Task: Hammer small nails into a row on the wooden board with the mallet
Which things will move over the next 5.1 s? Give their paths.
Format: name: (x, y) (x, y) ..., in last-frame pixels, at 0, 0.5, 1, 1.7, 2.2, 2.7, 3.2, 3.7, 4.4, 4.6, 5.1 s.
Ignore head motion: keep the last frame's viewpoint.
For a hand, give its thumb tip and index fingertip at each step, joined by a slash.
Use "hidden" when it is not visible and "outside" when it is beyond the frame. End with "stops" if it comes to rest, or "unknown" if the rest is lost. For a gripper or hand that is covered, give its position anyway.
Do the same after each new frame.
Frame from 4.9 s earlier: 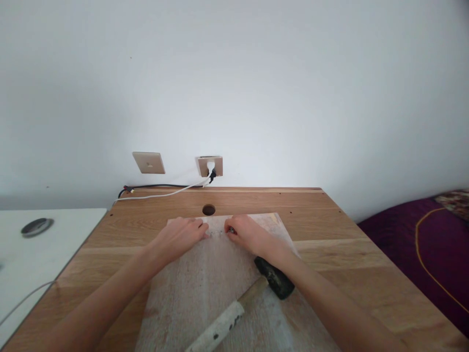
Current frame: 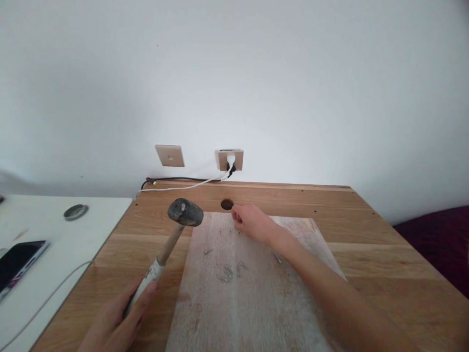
rubber mallet with white grip: (166, 252) (176, 255) (159, 249) (192, 249) (177, 249) (176, 249) (193, 248) (199, 246) (204, 249) (202, 248) (197, 250)
small metal nail: (237, 223) (221, 230) (220, 231) hidden hidden (220, 233) (220, 233) hidden hidden hidden hidden
small metal nail: (208, 251) (208, 251) (208, 251) (208, 251) (203, 252) (229, 230) stops
small metal nail: (243, 265) (243, 265) (243, 265) (243, 265) (243, 265) (243, 265) (243, 265) (243, 265) (243, 265) (242, 260) (240, 232)
left hand: (154, 285)/(155, 289) (164, 295)/(163, 297) (155, 291)/(159, 291) (184, 280)/(186, 282) (176, 282)/(174, 277) (176, 283)/(171, 288) (187, 280)/(188, 284) (191, 279)/(191, 288) (196, 279)/(200, 275) (194, 279)/(198, 276) (187, 286)/(192, 280)
right hand: (239, 222)/(234, 223) (226, 233)/(222, 235) (227, 234)/(224, 238) (230, 233)/(225, 218) (207, 258)/(205, 264) (236, 231)/(232, 235) (232, 234)/(228, 228) (234, 234)/(229, 232) (247, 240)/(243, 228) (249, 266)/(241, 261) (251, 235)/(241, 238)

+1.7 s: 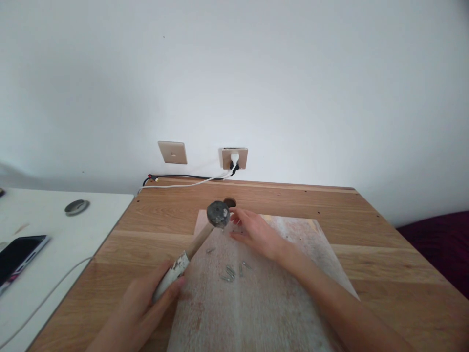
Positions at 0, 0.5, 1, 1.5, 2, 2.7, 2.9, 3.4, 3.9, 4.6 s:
rubber mallet with white grip: (194, 247) (179, 247) (177, 247) (195, 246) (201, 245) (207, 248) (205, 246) (199, 249) (195, 252) (219, 250)
small metal nail: (211, 250) (205, 251) (231, 229) stops
small metal nail: (245, 264) (245, 264) (245, 264) (245, 264) (245, 264) (245, 264) (244, 259) (243, 232) stops
left hand: (186, 279)/(188, 280) (178, 281)/(175, 275) (178, 281)/(172, 286) (189, 279)/(190, 283) (194, 278)/(193, 287) (198, 277)/(201, 274) (197, 278)/(199, 274) (189, 285)/(193, 278) (186, 287)/(186, 290) (210, 278)/(211, 280)
right hand: (232, 232)/(227, 217) (209, 257)/(207, 262) (238, 231)/(235, 234) (235, 233)/(231, 227) (236, 233)/(231, 231) (250, 240)/(245, 227) (251, 266)/(243, 261) (253, 235)/(244, 238) (246, 232)/(240, 235) (269, 237)/(262, 237)

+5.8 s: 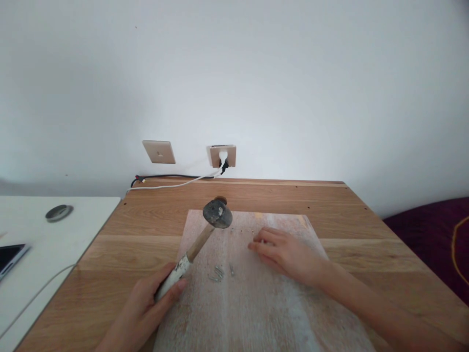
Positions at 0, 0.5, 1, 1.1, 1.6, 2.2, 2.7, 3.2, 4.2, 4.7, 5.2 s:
rubber mallet with white grip: (195, 249) (190, 249) (193, 249) (197, 250) (203, 250) (219, 247) (212, 248) (211, 247) (230, 242) (209, 230) (209, 230)
small metal nail: (249, 245) (240, 229) (240, 230) (241, 230) (241, 231) hidden hidden hidden hidden (243, 230) (243, 230)
small metal nail: (232, 270) (232, 270) (232, 270) (232, 270) (232, 270) (232, 270) (233, 270) (252, 231) stops
small metal nail: hidden hidden hidden hidden hidden hidden hidden hidden hidden (212, 268) (258, 240)
left hand: (186, 279)/(186, 288) (180, 283)/(182, 283) (185, 281)/(186, 284) (187, 283)/(189, 282) (189, 285)/(193, 280) (211, 275)/(211, 281) (205, 278)/(203, 286) (203, 277)/(201, 286) (220, 269)/(217, 276) (208, 252)/(204, 258) (207, 253)/(202, 263)
right hand: (257, 249)/(249, 250) (245, 231)/(239, 232) (245, 230)/(239, 228) (245, 230)/(238, 228) (243, 231)/(238, 223) (266, 242)/(258, 239) (240, 273)/(240, 279) (257, 231)/(252, 233) (273, 235)/(268, 231) (220, 275)/(215, 275) (264, 243)/(255, 246)

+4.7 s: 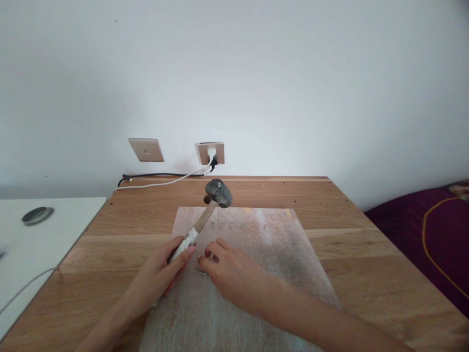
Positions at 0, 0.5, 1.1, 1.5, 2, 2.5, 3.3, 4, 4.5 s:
rubber mallet with white grip: (198, 227) (198, 226) (202, 230) (230, 238) (221, 233) (207, 223) (212, 228) (212, 227) (220, 234)
small metal nail: (201, 264) (245, 234) (251, 226) stops
small metal nail: hidden (208, 276) (208, 276) (208, 276) (208, 276) (206, 280) (261, 246) (235, 249) (269, 222)
left hand: (196, 248)/(193, 255) (195, 249)/(191, 260) (198, 253)/(194, 264) (219, 264)/(214, 276) (214, 258)/(209, 268) (204, 248)/(199, 256) (207, 251)/(200, 262) (208, 252)/(201, 264) (212, 258)/(208, 271)
right hand: (210, 270)/(204, 271) (252, 237)/(243, 240) (258, 227)/(254, 230) (256, 227)/(256, 221) (248, 259)/(244, 261) (210, 287)/(218, 291) (271, 255)/(269, 262) (246, 255)/(243, 257) (274, 223)/(270, 225)

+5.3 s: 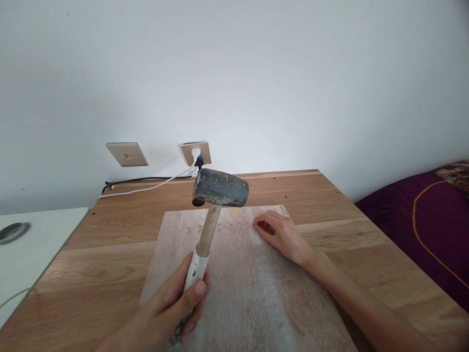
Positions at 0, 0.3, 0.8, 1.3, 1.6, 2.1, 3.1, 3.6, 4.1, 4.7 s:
rubber mallet with white grip: (205, 242) (218, 237) (232, 238) (193, 225) (182, 232) (210, 240) (247, 235) (250, 283) (242, 299) (242, 299)
pale wooden board: (230, 278) (230, 278) (230, 278) (230, 278) (230, 278) (230, 278) (230, 278) (230, 278) (231, 278) (328, 273)
small metal nail: hidden hidden hidden (187, 277) (184, 279) (268, 225) stops
left hand: (203, 281)/(206, 296) (209, 266)/(201, 276) (218, 263)/(214, 269) (194, 255)/(185, 261) (176, 262)/(174, 259) (199, 268)/(197, 276) (233, 257)/(229, 263) (210, 312)/(224, 290) (155, 325)/(168, 286) (285, 310)/(279, 262)
right hand: (258, 226)/(254, 228) (257, 225)/(253, 220) (280, 227)/(276, 210) (194, 284)/(193, 285) (197, 283)/(194, 287) (274, 225)/(269, 227) (285, 231)/(283, 209) (324, 241)/(322, 230) (315, 286)/(304, 270) (396, 256)/(384, 248)

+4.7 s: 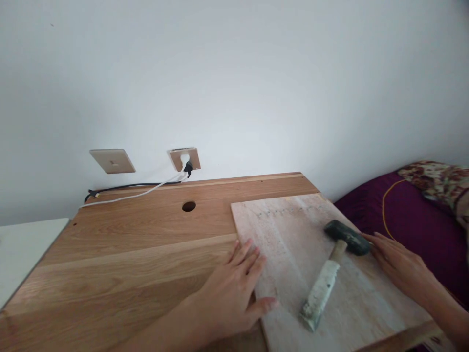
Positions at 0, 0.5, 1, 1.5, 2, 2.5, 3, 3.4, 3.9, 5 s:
pale wooden board: (311, 268) (305, 267) (213, 283) (207, 280) stops
left hand: (271, 306)/(265, 261) (261, 302)/(260, 265) (151, 279)/(161, 255) (166, 231)/(167, 237) (175, 236)/(171, 238) (178, 214)/(174, 228) (192, 236)/(188, 240) (178, 214)/(178, 227) (203, 224)/(192, 231) (201, 242)/(198, 261)
right hand: (366, 248)/(357, 241) (380, 258)/(364, 252) (282, 243)/(274, 238) (237, 225)/(234, 230) (225, 217)/(233, 228) (222, 228)/(227, 232) (208, 220)/(222, 234) (211, 220)/(214, 228) (216, 233)/(235, 236) (217, 245)/(195, 241)

